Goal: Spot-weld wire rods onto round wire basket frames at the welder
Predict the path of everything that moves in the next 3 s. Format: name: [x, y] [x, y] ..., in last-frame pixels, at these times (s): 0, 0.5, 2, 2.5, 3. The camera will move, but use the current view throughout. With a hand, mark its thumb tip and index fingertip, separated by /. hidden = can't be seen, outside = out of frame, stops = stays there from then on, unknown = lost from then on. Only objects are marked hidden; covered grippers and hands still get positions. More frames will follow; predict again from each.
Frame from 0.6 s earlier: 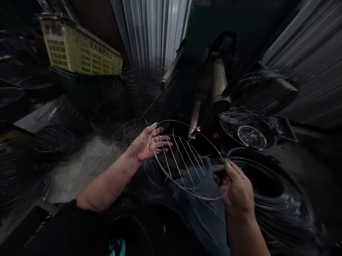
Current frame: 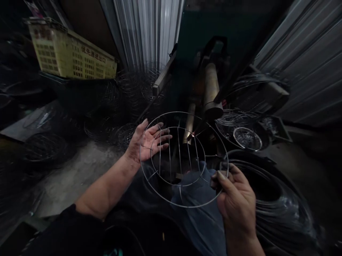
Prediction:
round wire basket frame: [183, 158] [184, 158] [180, 154] [181, 154] [174, 149]
left hand: [150, 121]/[165, 124] [154, 129]/[167, 127] [152, 120]/[165, 122] [152, 122]/[164, 124] [142, 130]/[152, 122]
right hand: [221, 172]/[227, 164] [231, 163]/[227, 161] [200, 130]/[201, 128] [205, 149]/[209, 140] [199, 138]/[201, 138]

